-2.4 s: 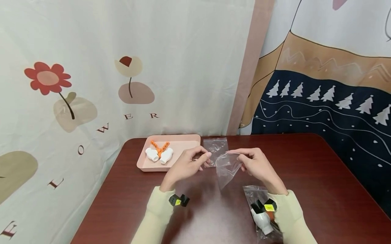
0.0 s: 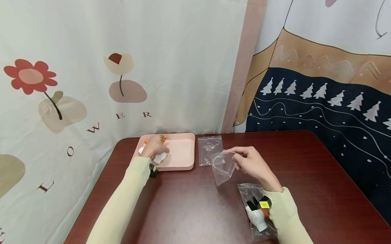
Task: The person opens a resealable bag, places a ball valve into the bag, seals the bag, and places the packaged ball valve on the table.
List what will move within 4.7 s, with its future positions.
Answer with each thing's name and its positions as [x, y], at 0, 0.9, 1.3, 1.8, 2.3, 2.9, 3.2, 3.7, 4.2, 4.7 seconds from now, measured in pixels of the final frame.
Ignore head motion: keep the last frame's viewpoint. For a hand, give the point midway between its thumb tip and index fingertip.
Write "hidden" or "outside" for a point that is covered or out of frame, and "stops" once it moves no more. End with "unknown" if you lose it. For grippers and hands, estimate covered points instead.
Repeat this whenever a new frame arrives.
white ball valve with orange handle: [160, 156] [167, 146] [173, 142] [185, 143] [195, 147] [210, 151] [217, 155] [223, 163] [222, 163] [222, 167]
left hand: [161, 143] [164, 137] [168, 133] [180, 135] [189, 138] [205, 143] [211, 147] [220, 157] [220, 158] [221, 162]

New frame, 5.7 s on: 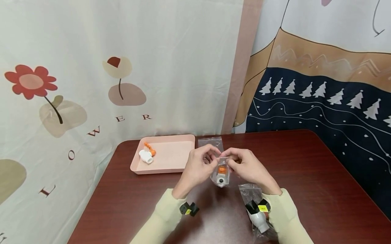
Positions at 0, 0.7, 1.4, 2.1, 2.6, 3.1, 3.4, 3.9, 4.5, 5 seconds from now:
white ball valve with orange handle: [222, 178] [211, 175] [215, 179] [225, 179] [218, 176] [219, 175] [219, 171] [217, 173] [217, 173] [212, 177]
clear resealable plastic bag: [221, 173] [215, 169] [214, 172] [220, 172] [219, 170] [219, 169] [219, 165] [218, 167] [218, 167] [214, 170]
left hand: [213, 158] [207, 153] [203, 156] [198, 165] [202, 164] [202, 158] [202, 157] [201, 155] [202, 158] [207, 159]
right hand: [219, 161] [221, 167] [225, 174] [226, 162] [228, 160] [229, 156] [229, 155] [228, 156] [227, 155] [217, 163]

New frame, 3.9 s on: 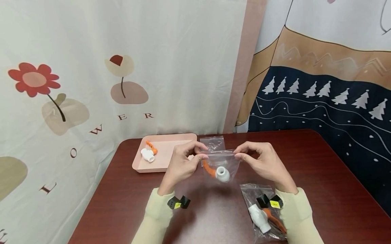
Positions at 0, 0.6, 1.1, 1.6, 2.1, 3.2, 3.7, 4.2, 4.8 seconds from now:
white ball valve with orange handle: [219, 173] [219, 172] [213, 176] [218, 181] [216, 179] [217, 178] [221, 178] stops
clear resealable plastic bag: [220, 167] [220, 167] [216, 170] [219, 175] stops
left hand: [203, 154] [204, 157] [209, 158] [213, 162] [213, 162] [211, 160] [213, 162] stops
right hand: [230, 156] [229, 154] [219, 162] [215, 164] stops

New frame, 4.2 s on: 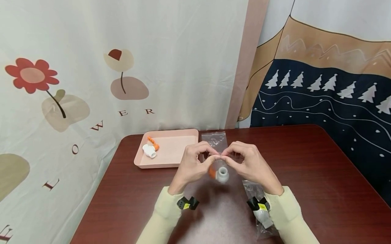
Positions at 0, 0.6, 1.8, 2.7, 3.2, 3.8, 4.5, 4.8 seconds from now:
left hand: [214, 157] [216, 158] [212, 156] [209, 154] [205, 152] [202, 150] [212, 155] [217, 159]
right hand: [216, 159] [218, 160] [220, 158] [223, 157] [226, 156] [231, 154] [227, 158] [218, 161]

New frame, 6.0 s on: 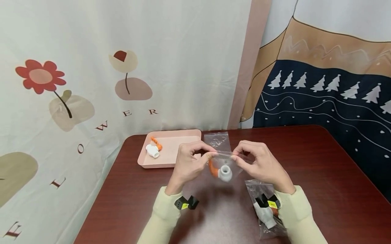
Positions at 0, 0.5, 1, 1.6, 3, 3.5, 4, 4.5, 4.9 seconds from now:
white ball valve with orange handle: [222, 173] [218, 170] [221, 171] [220, 171] [230, 204] [230, 225] stops
clear resealable plastic bag: [224, 168] [221, 164] [224, 163] [222, 165] [227, 190] [225, 211] stops
left hand: [212, 154] [203, 149] [207, 149] [209, 150] [182, 164] stops
right hand: [227, 160] [236, 157] [240, 154] [223, 157] [224, 176] [221, 196] [225, 196] [233, 187] [222, 165]

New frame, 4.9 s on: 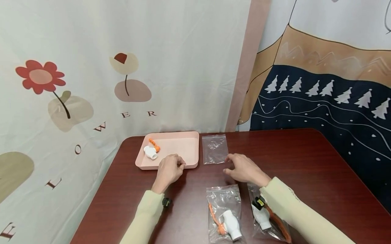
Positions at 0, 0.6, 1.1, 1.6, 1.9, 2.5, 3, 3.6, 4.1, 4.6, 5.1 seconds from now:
clear resealable plastic bag: [215, 149] [215, 149] [214, 150] [217, 156] [219, 160] [222, 161] [221, 162] [219, 162] [217, 161] [216, 155] [217, 151]
right hand: [219, 167] [207, 151] [206, 157] [210, 165] [214, 168] [217, 144] [218, 148] [217, 148] [218, 145] [218, 137] [220, 135]

